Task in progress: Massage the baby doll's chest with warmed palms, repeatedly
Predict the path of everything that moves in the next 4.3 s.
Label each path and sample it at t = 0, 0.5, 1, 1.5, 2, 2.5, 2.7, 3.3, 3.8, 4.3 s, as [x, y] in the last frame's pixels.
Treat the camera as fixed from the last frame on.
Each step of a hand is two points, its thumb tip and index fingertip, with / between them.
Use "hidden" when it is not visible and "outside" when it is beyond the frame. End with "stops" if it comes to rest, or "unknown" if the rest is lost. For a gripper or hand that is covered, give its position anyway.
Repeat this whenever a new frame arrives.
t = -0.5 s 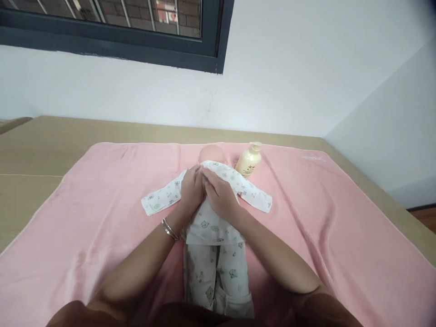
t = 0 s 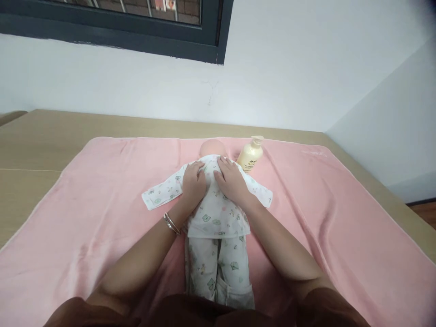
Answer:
left hand: [200, 171]/[206, 165] [201, 171]/[204, 165] [202, 171]/[205, 165] [208, 175]/[207, 166] [209, 175]/[207, 165] [205, 171]/[205, 163] [215, 180]/[212, 166] [209, 175]/[208, 165] [206, 172]/[207, 165] [205, 173]/[206, 166]
right hand: [215, 172]/[216, 160] [215, 172]/[221, 160] [215, 171]/[220, 159] [215, 172]/[215, 160] [216, 175]/[213, 166] [213, 178]/[214, 166] [218, 169]/[221, 160] [216, 173]/[217, 162] [214, 179]/[215, 166] [212, 184]/[216, 168]

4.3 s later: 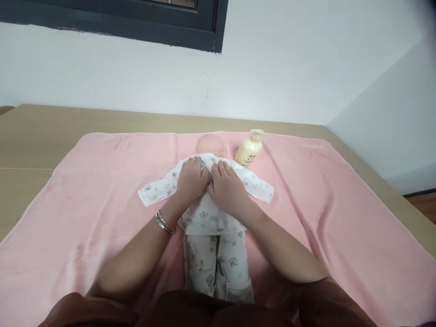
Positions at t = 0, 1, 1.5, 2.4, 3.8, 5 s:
left hand: [203, 169]/[204, 161] [205, 173]/[206, 172] [202, 172]/[208, 168] [203, 169]/[203, 160] [202, 171]/[208, 163] [149, 140]/[151, 136]
right hand: [211, 181]/[214, 164] [211, 179]/[211, 162] [211, 181]/[214, 162] [217, 169]/[218, 157] [214, 177]/[212, 162] [204, 177]/[206, 157]

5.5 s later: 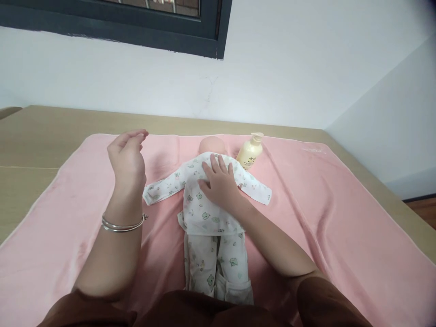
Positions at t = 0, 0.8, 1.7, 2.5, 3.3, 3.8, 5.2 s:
left hand: [141, 137]/[146, 133] [122, 143]/[121, 134] [227, 125]/[241, 131] [223, 129]/[236, 134] [195, 144]/[209, 142] [196, 145]/[211, 143] [198, 146]/[211, 144]
right hand: [201, 180]/[203, 163] [261, 149]/[262, 132] [258, 150]/[257, 128] [253, 152]/[249, 133] [252, 154]/[248, 136] stops

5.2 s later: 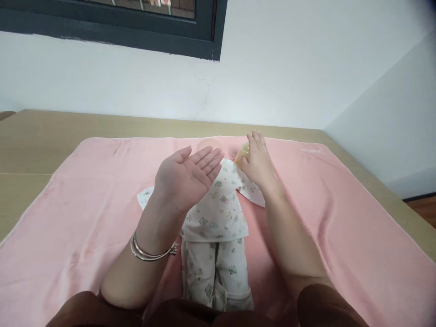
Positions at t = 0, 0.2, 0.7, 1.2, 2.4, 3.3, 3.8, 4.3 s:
left hand: [193, 151]/[208, 148] [194, 150]/[206, 146] [193, 151]/[207, 147] [205, 155]/[218, 153] [205, 149]/[227, 142] [191, 143]/[219, 134] [198, 147]/[223, 134] [194, 154]/[214, 132]
right hand: [247, 156]/[247, 135] [246, 156]/[246, 135] [246, 156]/[247, 135] [244, 152]/[245, 130] [195, 230]/[202, 173] [194, 244]/[191, 192] [189, 250]/[192, 188] [184, 260]/[192, 185]

